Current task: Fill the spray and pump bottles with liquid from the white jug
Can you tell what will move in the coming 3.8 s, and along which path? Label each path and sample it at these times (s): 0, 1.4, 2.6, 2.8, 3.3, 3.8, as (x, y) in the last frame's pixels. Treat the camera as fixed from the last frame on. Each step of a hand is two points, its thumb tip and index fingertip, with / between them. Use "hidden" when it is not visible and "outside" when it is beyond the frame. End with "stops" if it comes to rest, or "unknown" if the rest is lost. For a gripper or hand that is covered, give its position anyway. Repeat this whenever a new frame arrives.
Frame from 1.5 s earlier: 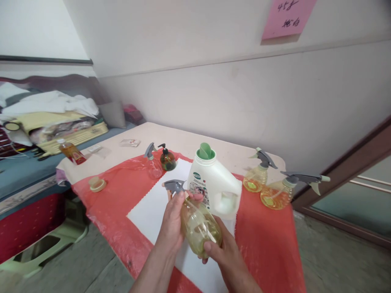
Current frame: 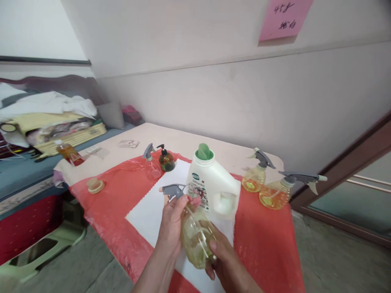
yellow spray bottle with gray trigger: (195, 232) (254, 197) (250, 193) stops
pink spray bottle with gray trigger: (153, 168) (153, 168) (153, 168) (152, 161) (184, 225) (181, 225)
left hand: (186, 195)/(190, 199) (190, 196)/(190, 194) (156, 145)/(148, 150) (140, 148)/(137, 155) (156, 191)/(162, 188) (160, 190)/(165, 198)
right hand: (207, 238)/(196, 227) (245, 195)/(258, 190) (254, 202)/(250, 217) (245, 206)/(244, 223) (211, 223)/(184, 229) (186, 258)/(192, 222)

